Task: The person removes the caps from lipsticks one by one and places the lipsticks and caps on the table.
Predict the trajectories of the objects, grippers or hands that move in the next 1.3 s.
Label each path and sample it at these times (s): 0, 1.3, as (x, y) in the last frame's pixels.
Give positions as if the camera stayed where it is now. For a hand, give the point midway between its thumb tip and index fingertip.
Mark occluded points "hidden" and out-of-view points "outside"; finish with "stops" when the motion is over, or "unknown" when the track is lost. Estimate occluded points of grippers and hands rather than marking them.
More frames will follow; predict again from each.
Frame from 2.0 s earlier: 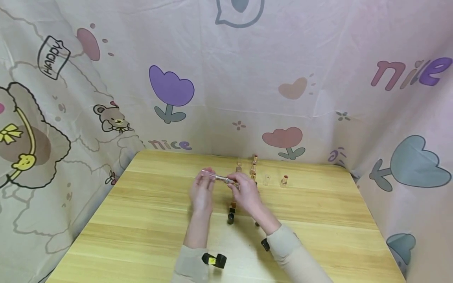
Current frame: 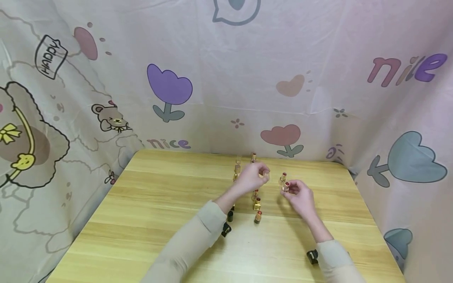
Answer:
left hand: (266, 176) (262, 190)

